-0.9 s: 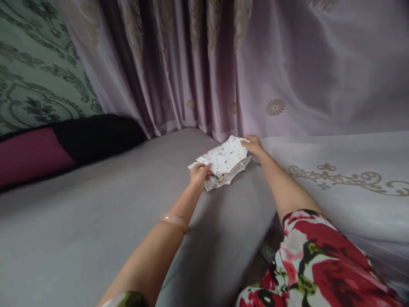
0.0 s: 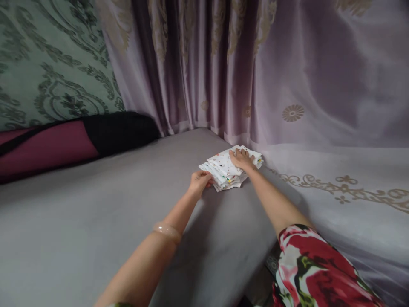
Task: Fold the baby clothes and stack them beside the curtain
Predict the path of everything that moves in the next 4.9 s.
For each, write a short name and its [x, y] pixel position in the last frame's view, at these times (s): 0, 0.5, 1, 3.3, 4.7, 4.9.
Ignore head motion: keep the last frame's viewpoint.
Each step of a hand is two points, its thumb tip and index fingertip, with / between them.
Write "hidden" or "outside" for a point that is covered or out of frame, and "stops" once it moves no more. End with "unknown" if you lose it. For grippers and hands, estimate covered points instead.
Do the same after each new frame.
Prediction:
folded white patterned baby garment: [231, 161] [218, 169] stops
cream printed baby shirt: hidden hidden hidden outside [114, 230] [131, 225]
left hand: [212, 175]/[211, 175] [146, 198]/[146, 198] [42, 241]/[46, 241] outside [85, 204]/[97, 200] [112, 200]/[120, 198]
right hand: [231, 151]/[235, 151] [222, 156]/[226, 151] [183, 181]/[180, 172] [114, 221]/[118, 205] [132, 204]/[141, 204] [140, 205]/[139, 205]

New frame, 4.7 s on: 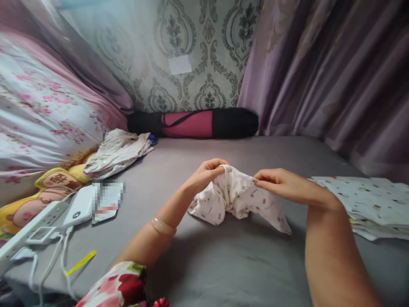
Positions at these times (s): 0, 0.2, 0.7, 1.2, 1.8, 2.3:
cream printed baby shirt: [235, 194] [238, 198] [237, 194] [236, 192] [227, 187] [217, 189]
left hand: [229, 168]/[229, 168] [234, 173]/[234, 174] [228, 170]/[224, 170] [215, 211]/[217, 206] [183, 176]/[187, 173] [178, 164]/[182, 160]
right hand: [254, 183]/[251, 187] [251, 187]/[244, 186] [239, 171]/[239, 174] [242, 166]/[245, 169] [246, 164]/[246, 166] [240, 160]/[240, 163]

